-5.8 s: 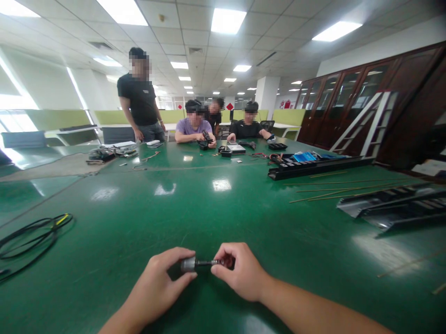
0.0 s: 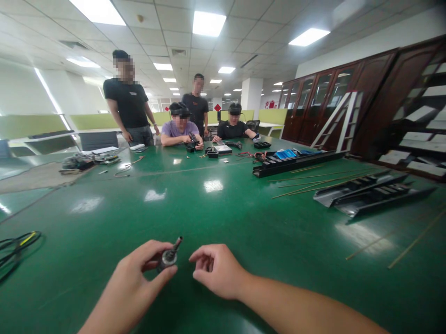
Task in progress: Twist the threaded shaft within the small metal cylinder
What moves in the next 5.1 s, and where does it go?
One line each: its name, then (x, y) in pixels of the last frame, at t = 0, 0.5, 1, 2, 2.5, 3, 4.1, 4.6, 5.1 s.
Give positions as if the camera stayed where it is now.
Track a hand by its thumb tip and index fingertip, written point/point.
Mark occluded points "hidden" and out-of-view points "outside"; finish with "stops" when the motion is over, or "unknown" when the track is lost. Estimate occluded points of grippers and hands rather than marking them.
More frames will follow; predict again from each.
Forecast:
small metal cylinder with threaded shaft: (169, 256) (182, 269) (185, 269) (189, 270) stops
left hand: (173, 267)/(174, 251) (178, 280)/(186, 255) (180, 279)/(186, 264) (185, 280)/(189, 266) (186, 278)/(190, 267) (186, 280)/(190, 267) (184, 281)/(189, 267) stops
right hand: (196, 277)/(188, 266) (200, 280)/(189, 259) (198, 284)/(191, 267) (195, 282)/(190, 272) (195, 278)/(191, 274) stops

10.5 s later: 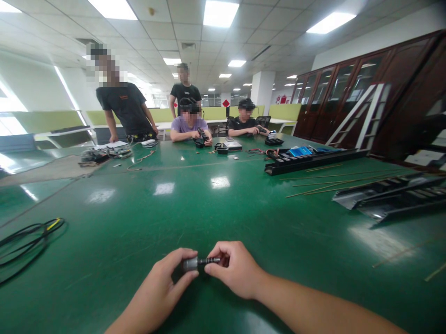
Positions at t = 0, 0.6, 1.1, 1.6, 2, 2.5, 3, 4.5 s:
left hand: (194, 272)/(198, 257) (193, 270)/(197, 257) (192, 270)/(196, 256) (192, 269)/(196, 255) (191, 269)/(196, 255) (190, 268)/(194, 253) stops
right hand: (208, 270)/(209, 266) (208, 268)/(209, 265) (208, 268)/(210, 265) (209, 268)/(210, 264) (209, 267)/(210, 264) (209, 266)/(209, 263) (210, 264)/(211, 261) (213, 261)/(214, 257)

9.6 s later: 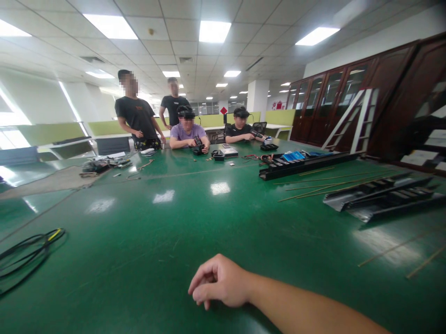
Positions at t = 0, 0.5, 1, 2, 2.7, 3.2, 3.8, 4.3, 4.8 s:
small metal cylinder with threaded shaft: hidden hidden (184, 261) (190, 261) (195, 260) (196, 266) (196, 268) stops
right hand: (191, 302)/(189, 296) (197, 278)/(197, 269) (201, 281)/(197, 251) (204, 273)/(197, 259) (204, 269)/(196, 261) (204, 273)/(199, 267) (204, 275)/(200, 270) (204, 276)/(202, 271) (203, 278)/(202, 273)

